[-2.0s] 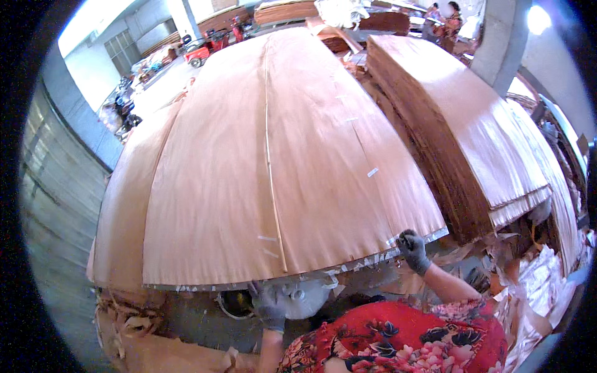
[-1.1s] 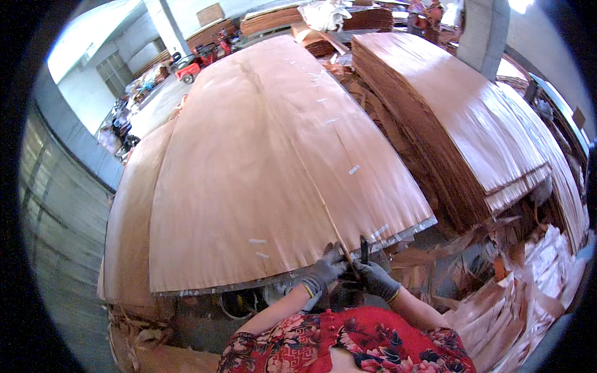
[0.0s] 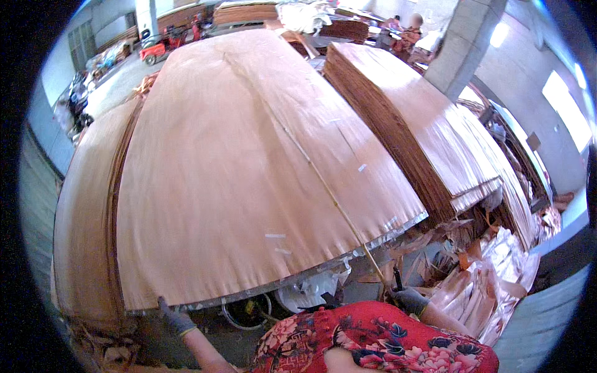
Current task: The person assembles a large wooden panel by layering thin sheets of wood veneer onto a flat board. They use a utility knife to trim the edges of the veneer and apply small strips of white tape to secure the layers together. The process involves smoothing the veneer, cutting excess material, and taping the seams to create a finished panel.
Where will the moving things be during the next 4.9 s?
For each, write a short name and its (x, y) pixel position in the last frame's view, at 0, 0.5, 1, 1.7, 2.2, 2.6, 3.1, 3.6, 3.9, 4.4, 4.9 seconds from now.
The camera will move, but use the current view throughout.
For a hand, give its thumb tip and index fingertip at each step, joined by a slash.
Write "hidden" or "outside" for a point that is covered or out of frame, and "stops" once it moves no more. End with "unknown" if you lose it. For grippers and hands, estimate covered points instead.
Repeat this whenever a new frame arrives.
large taped wood veneer sheet: (252, 154) (268, 143) (266, 142) (294, 140) (287, 148) (308, 141) (360, 143) (391, 131) (423, 133) (447, 126) (457, 125)
long thin bamboo stick: (312, 166) (321, 164) (320, 166) (341, 259) hidden hidden hidden hidden hidden hidden hidden
black utility knife: (397, 279) (395, 277) (385, 265) (353, 273) (356, 266) (354, 232) (403, 212) (465, 195) (489, 187) (502, 174) (497, 168)
left hand: (160, 296)/(157, 295) (138, 288)/(142, 282) (166, 235)/(156, 229) (337, 220)/(336, 208) (306, 233)/(310, 219) (224, 276)/(218, 269) (327, 239)/(332, 237) (375, 224)/(378, 223) (387, 226)/(384, 220) (415, 192)/(404, 192) (439, 171)/(432, 173)
right hand: (389, 293)/(386, 295) (388, 285)/(388, 284) (381, 280)/(377, 277) (351, 288)/(348, 286) (349, 277)/(357, 256) (348, 247)/(345, 251) (399, 222)/(394, 231) (461, 199)/(460, 207) (487, 191)/(486, 194) (499, 177)/(500, 180) (496, 170)/(494, 172)

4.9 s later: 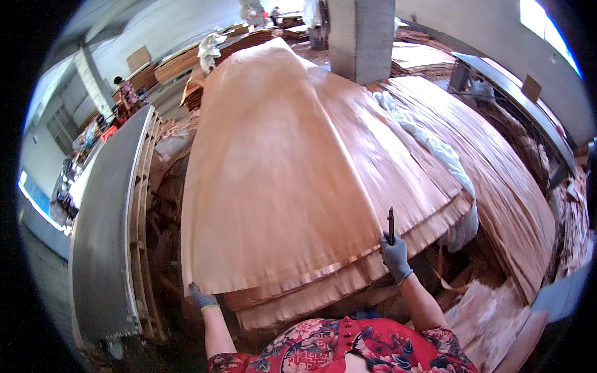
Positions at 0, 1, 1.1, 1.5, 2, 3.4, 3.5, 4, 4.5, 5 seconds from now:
large taped wood veneer sheet: (275, 163) (303, 155) (306, 157) (301, 157) (295, 158) (318, 212) (320, 213) (327, 209) (313, 172) (315, 150)
black utility knife: (391, 228) (445, 187) (450, 197) (445, 203) (441, 199) (437, 202) (437, 201) (441, 207) (434, 218) (503, 204)
left hand: (190, 282)/(194, 281) (271, 283)/(275, 277) (277, 290)/(281, 284) (276, 292)/(280, 290) (270, 284)/(274, 283) (288, 288)/(292, 292) (287, 288)/(292, 292) (285, 292)/(289, 294) (300, 285)/(282, 290) (334, 276)/(315, 269)
right hand: (381, 239)/(380, 239) (440, 193)/(440, 195) (445, 203)/(445, 205) (441, 211)/(440, 209) (436, 207)/(436, 206) (430, 209)/(432, 212) (429, 210)/(432, 213) (433, 214)/(435, 213) (429, 224)/(433, 218) (503, 210)/(504, 200)

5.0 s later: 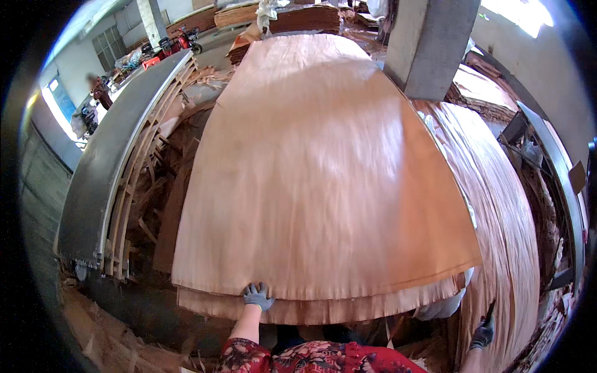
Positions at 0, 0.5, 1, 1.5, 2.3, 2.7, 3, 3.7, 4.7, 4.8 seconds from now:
large taped wood veneer sheet: (312, 159) (298, 143) stops
long thin bamboo stick: hidden (385, 161) (350, 189) (297, 189) (133, 192) (83, 197) (75, 202) (68, 208) (55, 221) (53, 220)
black utility knife: (489, 313) (422, 264) (389, 275) (350, 266) (170, 246) (116, 239) (99, 239) (86, 239) (62, 238) (61, 238)
left hand: (274, 299)/(261, 282) (264, 337)/(249, 319) (247, 363)/(233, 355) outside outside outside (161, 372)/outside (124, 357)/(127, 363) (85, 325)/(83, 328) (78, 317)/(75, 319)
right hand: (484, 321)/(491, 310) (422, 273)/(423, 273) (379, 284)/(379, 288) (345, 276)/(350, 279) (168, 253)/(172, 255) (117, 248)/(118, 249) (99, 244)/(101, 246) (87, 244)/(87, 246) (63, 243)/(64, 244) (62, 244)/(63, 244)

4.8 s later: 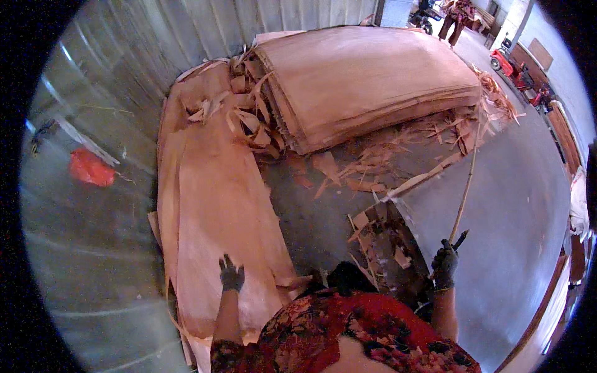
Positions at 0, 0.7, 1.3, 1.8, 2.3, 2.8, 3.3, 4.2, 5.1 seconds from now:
long thin bamboo stick: (473, 163) (400, 78) (380, 62) (372, 60) (342, 48) (341, 61) (346, 63) (351, 69) (361, 67)
black utility knife: (460, 241) (395, 132) (357, 108) (349, 96) (304, 76) (298, 85) (298, 90) (297, 96) (311, 99)
large wood veneer sheet: (368, 73) (368, 73) (368, 73) (368, 73) (368, 73) (310, 67) (308, 56) (333, 51) (327, 39)
left hand: (242, 267)/(224, 255) (232, 249)/(224, 244) (215, 150)/(209, 142) (219, 126)/(219, 119) (264, 63)/(265, 65) (271, 66)/(272, 70) (275, 58)/(275, 60) (274, 60)/(281, 58) (272, 25)/(276, 28)
right hand: (447, 242)/(443, 243) (387, 134)/(382, 134) (350, 109)/(348, 112) (340, 96)/(339, 100) (297, 77)/(296, 81) (291, 87)/(291, 90) (291, 91)/(290, 94) (288, 95)/(289, 97) (304, 98)/(305, 100)

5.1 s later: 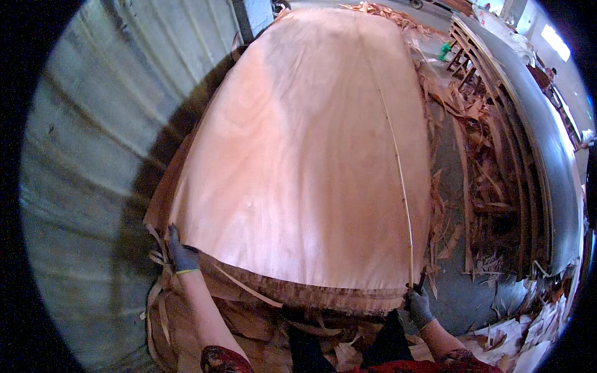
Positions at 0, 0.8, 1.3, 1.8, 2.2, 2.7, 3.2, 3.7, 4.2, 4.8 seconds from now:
long thin bamboo stick: (396, 154) (333, 80) (325, 126) (325, 164) (322, 170) (311, 169) (301, 170) (307, 174) (304, 148) (333, 161)
black utility knife: (421, 281) (366, 205) (355, 218) (342, 233) (337, 235) (323, 234) (310, 236) (320, 238) (320, 238) (358, 265)
large wood veneer sheet: (312, 154) (306, 152) (290, 167) (284, 166) (281, 170) (278, 177) (271, 177) (256, 186) (272, 156) (289, 165)
left hand: (168, 225)/(177, 216) (297, 250)/(311, 237) (299, 269)/(287, 237) (283, 253)/(297, 233) (281, 256)/(288, 234) (298, 252)/(297, 242) (287, 246)/(287, 253) (168, 216)/(162, 221) (283, 246)/(275, 222) (162, 222)/(165, 226)
right hand: (411, 288)/(410, 286) (355, 227)/(352, 234) (332, 234)/(328, 246) (329, 239)/(332, 244) (319, 246)/(323, 249) (304, 247)/(305, 250) (293, 249)/(296, 255) (305, 253)/(310, 256) (305, 253)/(307, 256) (346, 274)/(347, 278)

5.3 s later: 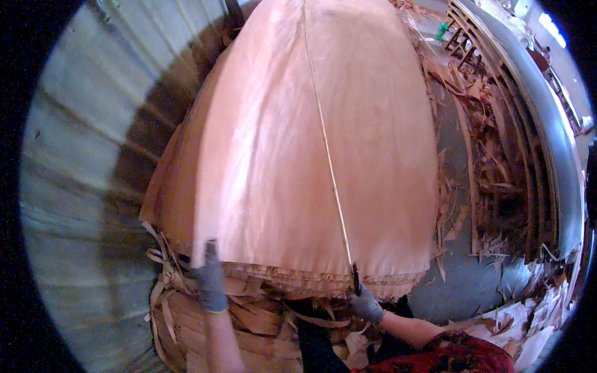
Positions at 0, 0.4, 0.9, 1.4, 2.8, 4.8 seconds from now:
black utility knife: (356, 280) (370, 276) (387, 270) (400, 282) (454, 235) hidden
large wood veneer sheet: (312, 135) (328, 146) (354, 151) (365, 142) (413, 122) (585, 165)
left hand: (210, 238)/(205, 231) (376, 227)/(379, 208) (400, 243)/(400, 228) (305, 299)/(299, 289) (277, 340)/(279, 339) (530, 168)/(525, 160)
right hand: (348, 293)/(349, 288) (341, 293)/(340, 291) (376, 286)/(389, 268) (392, 296)/(404, 276) (446, 247)/(442, 244) unknown

